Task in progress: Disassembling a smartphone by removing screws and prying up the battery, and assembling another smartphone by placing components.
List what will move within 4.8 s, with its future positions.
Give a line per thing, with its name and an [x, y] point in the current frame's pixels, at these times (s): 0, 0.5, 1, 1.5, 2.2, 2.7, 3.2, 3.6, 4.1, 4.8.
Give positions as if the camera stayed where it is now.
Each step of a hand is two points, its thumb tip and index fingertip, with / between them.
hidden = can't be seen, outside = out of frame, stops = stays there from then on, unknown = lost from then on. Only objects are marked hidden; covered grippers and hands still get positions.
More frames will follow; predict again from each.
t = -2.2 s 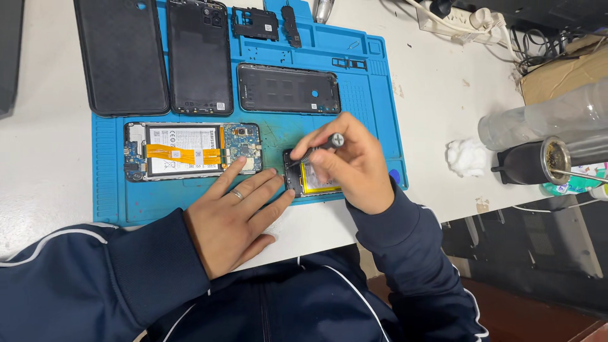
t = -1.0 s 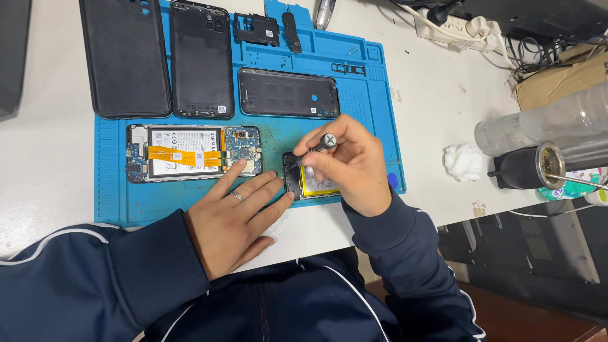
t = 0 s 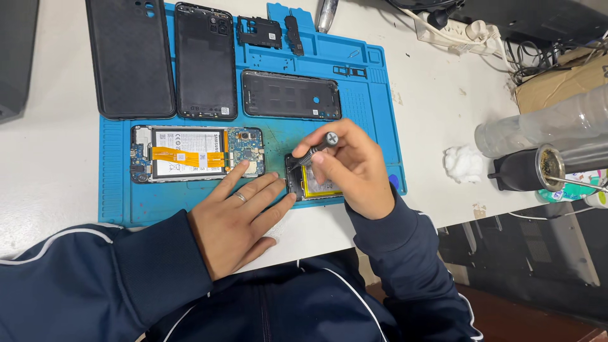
dark precision screwdriver with silver cap: [311, 154] [310, 159] [313, 159] [312, 156] [334, 148] [327, 166] [317, 168] [314, 168] [311, 173] [309, 168]
right hand: [315, 153]/[315, 146] [308, 161]/[307, 158] [312, 158]/[305, 156] [317, 156]/[303, 143] [343, 143]/[338, 141] [331, 157]/[335, 158] [322, 161]/[327, 161] [317, 165]/[319, 162] [303, 178]/[297, 175] [315, 161]/[302, 162]

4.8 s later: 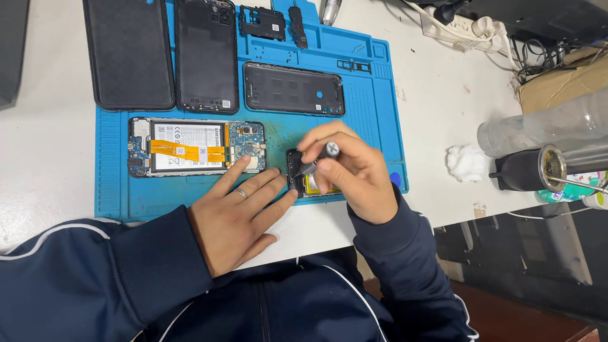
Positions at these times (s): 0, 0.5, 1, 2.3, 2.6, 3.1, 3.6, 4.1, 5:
dark precision screwdriver with silver cap: [313, 164] [317, 168] [319, 165] [317, 164] [316, 162] [339, 158] [333, 161] [327, 163] [325, 162]
right hand: [320, 158]/[306, 158] [309, 173]/[315, 165] [315, 165]/[326, 158] [309, 165]/[310, 160] [306, 168]/[311, 158] [334, 156]/[343, 150] [326, 160]/[334, 152] [332, 162]/[319, 161] [332, 160]/[338, 161]

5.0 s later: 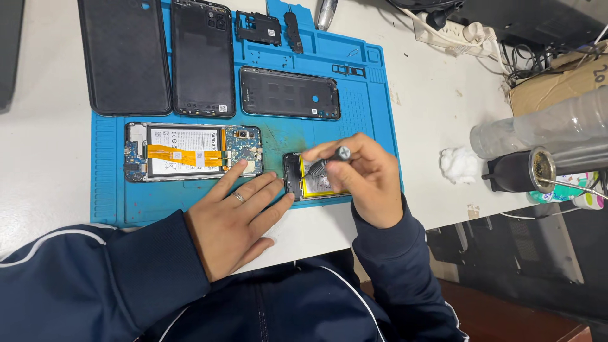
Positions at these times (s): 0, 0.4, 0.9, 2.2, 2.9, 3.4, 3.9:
dark precision screwdriver with silver cap: [322, 165] [325, 165] [326, 165] [325, 163] [334, 178] [338, 184] [333, 187]
right hand: [329, 164]/[334, 164] [328, 165]/[322, 153] [332, 162]/[321, 155] [325, 165]/[325, 158] [336, 174]/[338, 170] [343, 180]/[341, 177] [338, 185]/[337, 180]

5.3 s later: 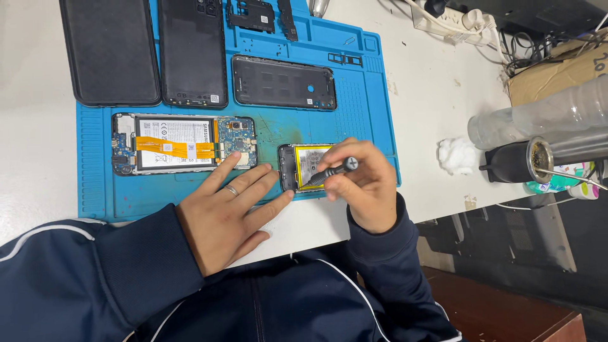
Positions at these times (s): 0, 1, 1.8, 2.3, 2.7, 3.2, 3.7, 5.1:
dark precision screwdriver with silver cap: [326, 176] [329, 173] [330, 176] [329, 173] [332, 174] [359, 172] [402, 189] [407, 193]
left hand: [270, 233]/[292, 194] [272, 232]/[293, 193] [271, 231]/[293, 192] [271, 232]/[293, 193] [272, 230]/[293, 193] [274, 231]/[296, 193] [302, 184]/[294, 191] [311, 192]/[308, 192]
right hand: [325, 177]/[330, 163] [329, 172]/[323, 168] [323, 177]/[339, 171] [328, 175]/[325, 156] [324, 174]/[325, 171] [359, 174]/[356, 166] [404, 188]/[400, 181] [411, 195]/[406, 186]

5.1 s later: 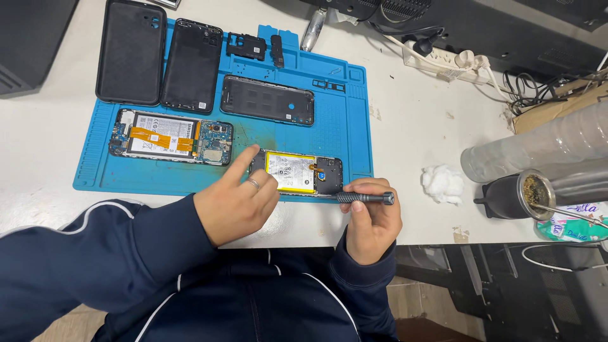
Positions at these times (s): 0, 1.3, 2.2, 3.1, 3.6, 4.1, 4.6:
dark precision screwdriver with silver cap: [355, 198] [357, 198] [360, 197] [357, 195] [348, 189] [342, 188] [342, 189]
left hand: [269, 189]/[266, 189] [259, 179]/[257, 180] [319, 94]/[315, 101] [293, 95]/[292, 103] [252, 143]/[250, 141] [253, 140]/[248, 140] [254, 145]/[253, 138]
right hand: [357, 199]/[357, 192] [359, 200]/[358, 193] [362, 197]/[359, 190] [359, 196]/[359, 190] [349, 189]/[350, 183] [344, 188]/[345, 183] [342, 188]/[344, 183]

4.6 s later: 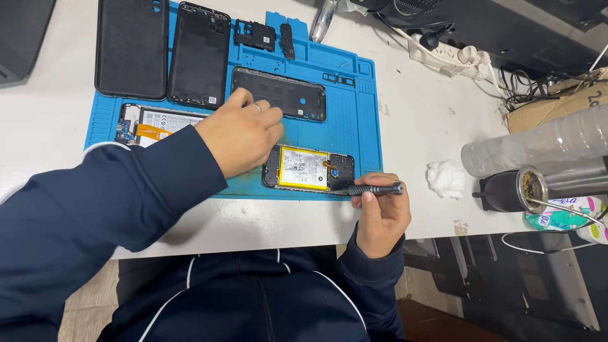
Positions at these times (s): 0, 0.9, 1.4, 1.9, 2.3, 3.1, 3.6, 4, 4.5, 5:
left hand: [272, 143]/[270, 136] [299, 108]/[294, 109] [331, 88]/[331, 94] [331, 85]/[330, 91] [332, 83]/[333, 99] [277, 112]/[276, 114] [278, 141]/[273, 140] [282, 137]/[276, 137] [280, 136]/[282, 134] [330, 83]/[329, 92]

